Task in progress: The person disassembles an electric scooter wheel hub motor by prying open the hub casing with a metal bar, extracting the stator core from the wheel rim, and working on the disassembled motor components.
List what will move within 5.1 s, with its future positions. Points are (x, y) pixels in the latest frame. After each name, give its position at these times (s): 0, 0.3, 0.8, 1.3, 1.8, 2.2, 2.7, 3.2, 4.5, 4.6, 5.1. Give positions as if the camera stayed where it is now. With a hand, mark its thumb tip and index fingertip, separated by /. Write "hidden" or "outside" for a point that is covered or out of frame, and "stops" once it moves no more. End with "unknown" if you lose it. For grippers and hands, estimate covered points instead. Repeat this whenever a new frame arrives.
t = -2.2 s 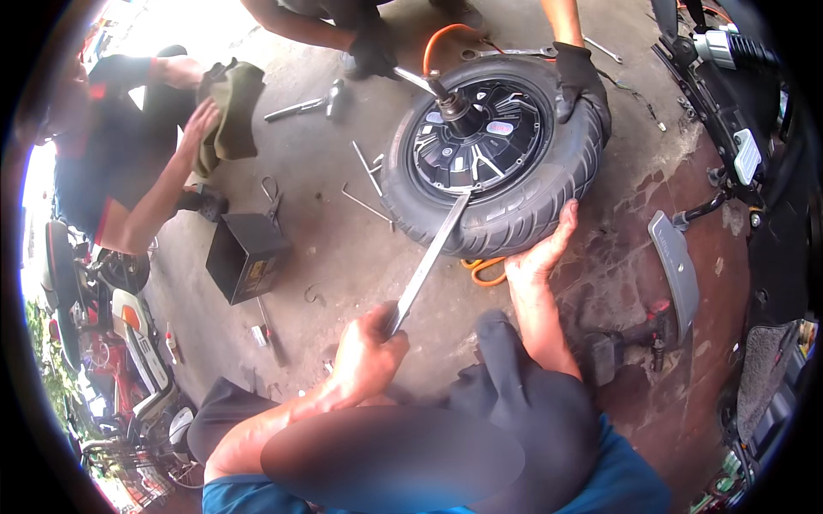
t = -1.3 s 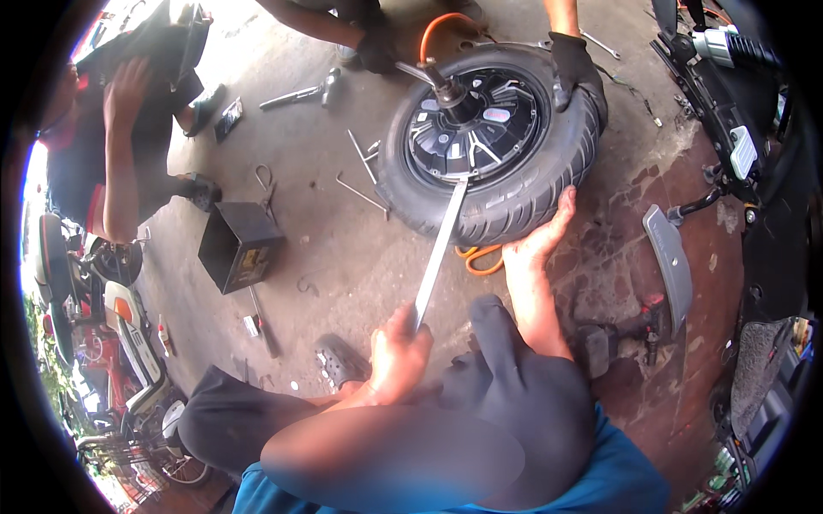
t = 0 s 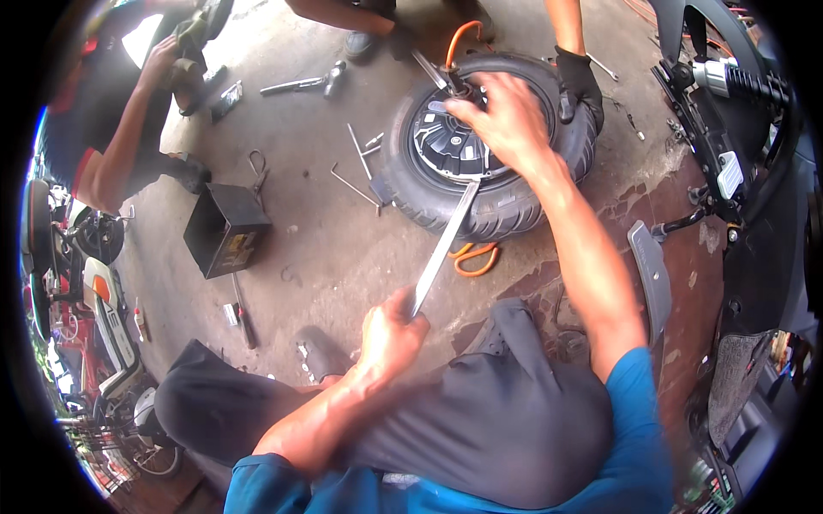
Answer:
flat metal pry bar: (441, 253) (442, 250) (445, 250) (444, 258) (449, 251) (449, 235) (400, 252) (389, 210) (398, 233) (384, 229) (389, 189)
hub motor stator with cover, axle and orange cable: (469, 135) (470, 132) (470, 130) (472, 132) (469, 126) (475, 115) (467, 126) (473, 130) (476, 125) (471, 123) (479, 124)
left hand: (421, 318)/(418, 290) (421, 313)/(417, 286) (420, 321)/(417, 297) (429, 327)/(424, 306) (447, 324)/(444, 313) (444, 308)/(443, 297) (380, 327)/(366, 295) (327, 248)/(339, 239) (381, 308)/(370, 281) (343, 308)/(336, 275) (325, 223)/(338, 213)
right hand: (454, 103)/(479, 74) (437, 59)/(450, 61) (446, 48)/(456, 55) (582, 204)/(551, 175) (577, 194)/(552, 173) (578, 184)/(555, 159) (568, 185)/(552, 172) (565, 199)/(547, 184) (570, 191)/(540, 177) stops

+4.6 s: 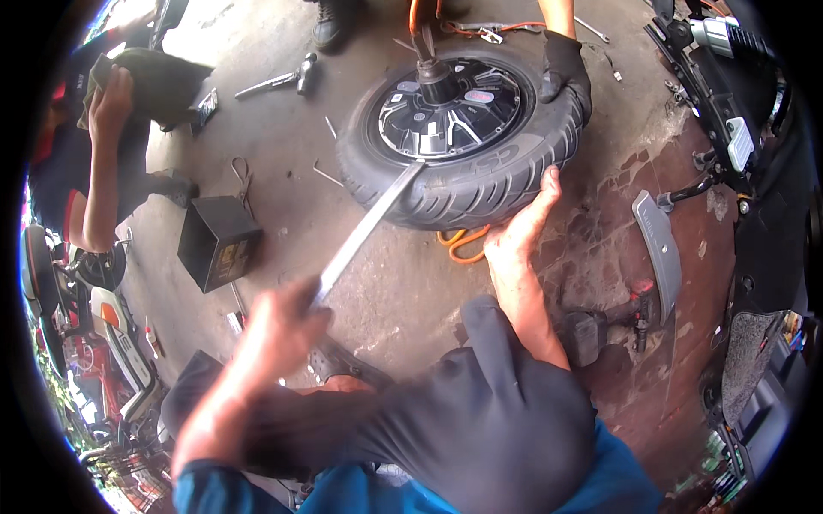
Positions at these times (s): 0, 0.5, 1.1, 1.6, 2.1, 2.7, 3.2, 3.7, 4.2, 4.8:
flat metal pry bar: (364, 231) (356, 194) (388, 236) (392, 248) (396, 250) (402, 251) (408, 250) (413, 251) (418, 254) (418, 246)
hub motor stator with cover, axle and orange cable: (447, 107) (450, 108) (450, 110) (445, 115) (443, 115) (443, 116) (445, 117) (442, 120) (442, 124) (441, 114)
left hand: (329, 319)/(321, 284) (290, 241)/(306, 226) (365, 312)/(360, 288) (376, 325)/(368, 300) (383, 326)/(377, 303) (392, 328)/(388, 305) (396, 327)/(392, 308) (406, 328)/(398, 308) (410, 328)/(405, 315) (415, 319)/(407, 302)
right hand: (560, 174)/(532, 158) (560, 173)/(530, 155) (558, 178)/(537, 164) (556, 182)/(537, 171) (555, 179)/(539, 165) (559, 183)/(540, 169) (560, 184)/(539, 168) (556, 188)/(537, 176) (557, 193)/(543, 182) (555, 183)/(542, 169)

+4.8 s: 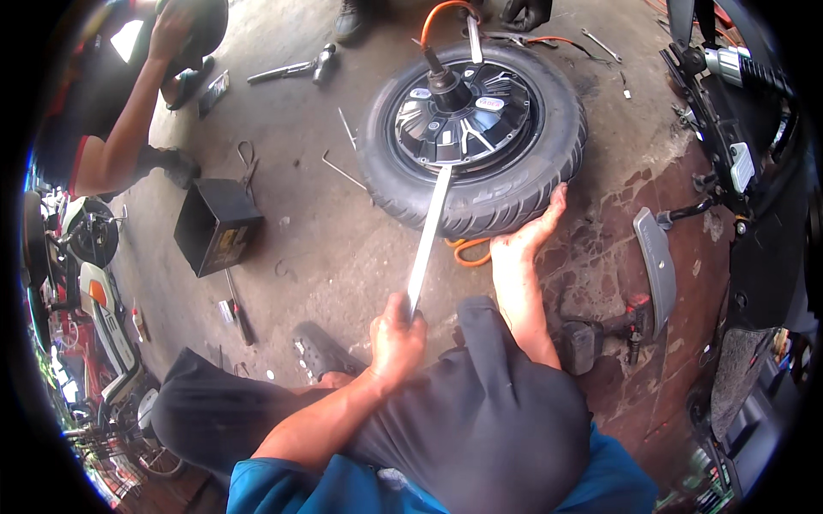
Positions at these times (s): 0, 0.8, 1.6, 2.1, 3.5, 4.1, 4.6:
flat metal pry bar: (427, 242) (432, 234) (423, 226) (378, 230) (337, 248) stops
hub motor stator with cover, axle and orange cable: (460, 113) (467, 106) (456, 102) outside stops
left hand: (418, 315)/(411, 297) (421, 307)/(418, 290) (420, 300)/(419, 293) (394, 297)/(388, 291) (355, 185)/(337, 192) (390, 171)/(356, 178) (379, 168)/(350, 171)
right hand: (566, 189)/(552, 175) (570, 185)/(551, 172) (557, 198)/(537, 183) (552, 207)/(527, 190) (489, 206)/(500, 180) (493, 210)/(503, 187) (509, 179)/(530, 161)

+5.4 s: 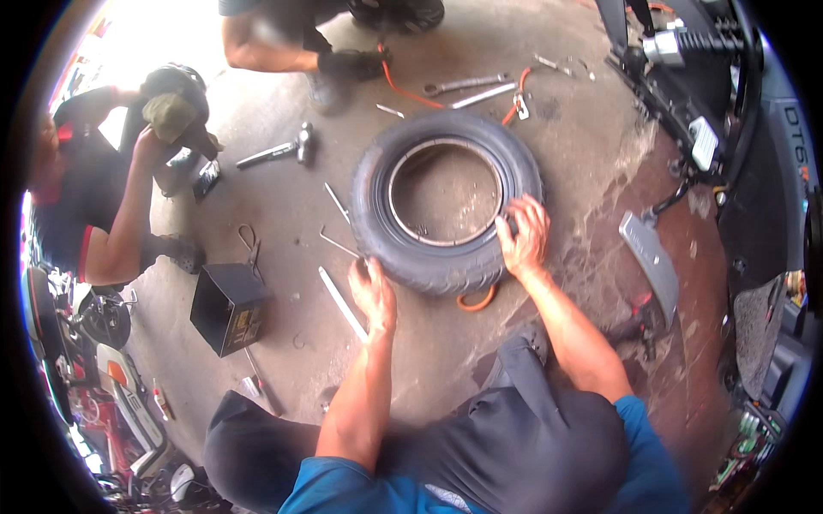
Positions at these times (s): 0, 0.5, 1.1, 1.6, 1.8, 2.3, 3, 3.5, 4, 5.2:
black scooter tire with rim: (447, 200) (447, 199) (446, 202) (450, 197) (450, 197) (453, 197) (440, 212) (522, 193) (518, 187) (548, 188)
hub motor stator with cover, axle and orange cable: (399, 10) (399, 10) (399, 10) (399, 10) (399, 10) (399, 10) (399, 10) (399, 10) (399, 10) (405, 37)
left hand: (374, 260)/(360, 256) (382, 264)/(376, 266) (343, 257)/(333, 258) (282, 126)/(274, 119) (266, 230)/(260, 216) (293, 351)/(290, 345) (367, 210)/(361, 221) (497, 275)/(485, 263) (325, 201)/(329, 185) (253, 257)/(252, 248)
right hand: (499, 221)/(508, 209) (502, 222)/(510, 210) (502, 223)/(509, 212) (517, 212)/(538, 192) (528, 264)/(548, 246) (484, 152)/(513, 128) (517, 234)/(537, 253) (604, 179)/(621, 187) (468, 260)/(479, 200) (419, 34)/(432, 26)

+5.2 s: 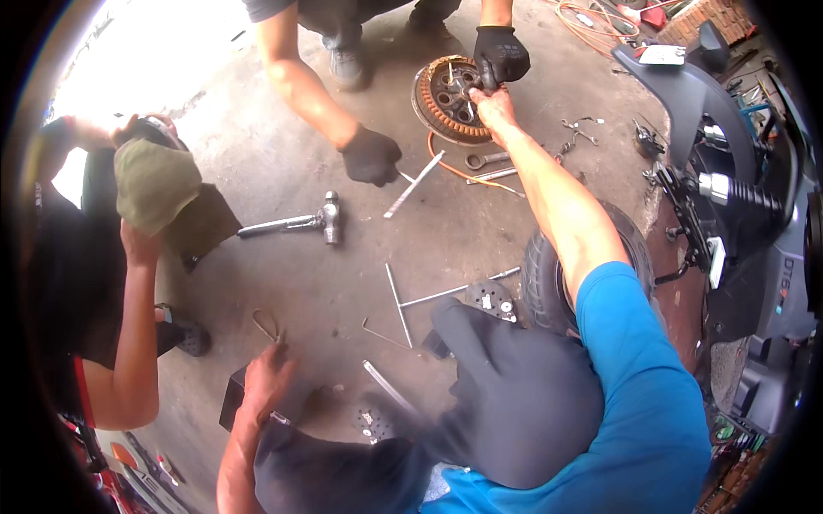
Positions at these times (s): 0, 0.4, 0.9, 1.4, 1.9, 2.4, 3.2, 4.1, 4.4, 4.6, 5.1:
left hand: (293, 363)/(282, 347) (363, 292)/(354, 279) (433, 237)/(422, 231) (428, 235)/(419, 232) (432, 252)/(423, 247) (444, 234)/(436, 231) (449, 231)/(437, 227) (458, 222)/(451, 221) (451, 161)/(441, 158) (445, 147)/(430, 149) (449, 137)/(450, 137)
right hand: (467, 92)/(477, 82) (463, 68)/(468, 69) (472, 59)/(468, 74) (478, 39)/(473, 68) (477, 44)/(477, 69) (469, 37)/(462, 61) (477, 37)/(468, 62) (486, 39)/(475, 64) (485, 41)/(472, 64) (506, 46)/(490, 68) (501, 41)/(486, 64)

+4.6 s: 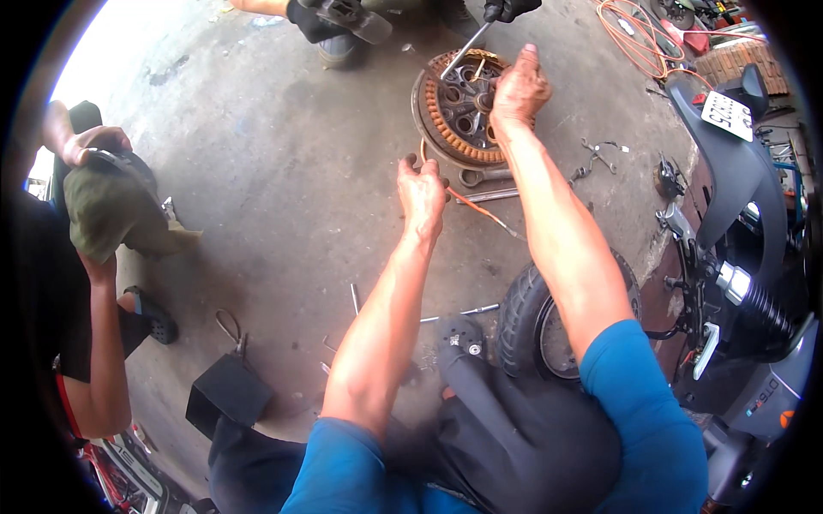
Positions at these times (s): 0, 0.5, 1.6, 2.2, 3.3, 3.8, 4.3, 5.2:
hub motor stator with cover, axle and orange cable: (471, 108) (459, 106) (461, 106) (492, 124) (457, 106) stops
left hand: (432, 160)/(415, 156) (439, 148)/(441, 146) (434, 147)/(435, 149) (456, 151)/(454, 150) (401, 120)/(403, 125) (421, 138)/(425, 141) (418, 136)/(417, 138) (417, 136)/(418, 138)
right hand: (530, 46)/(505, 71) (525, 39)/(501, 64) (527, 40)/(507, 65) (586, 112)/(560, 114) (511, 41)/(494, 76) (513, 43)/(491, 73) stops

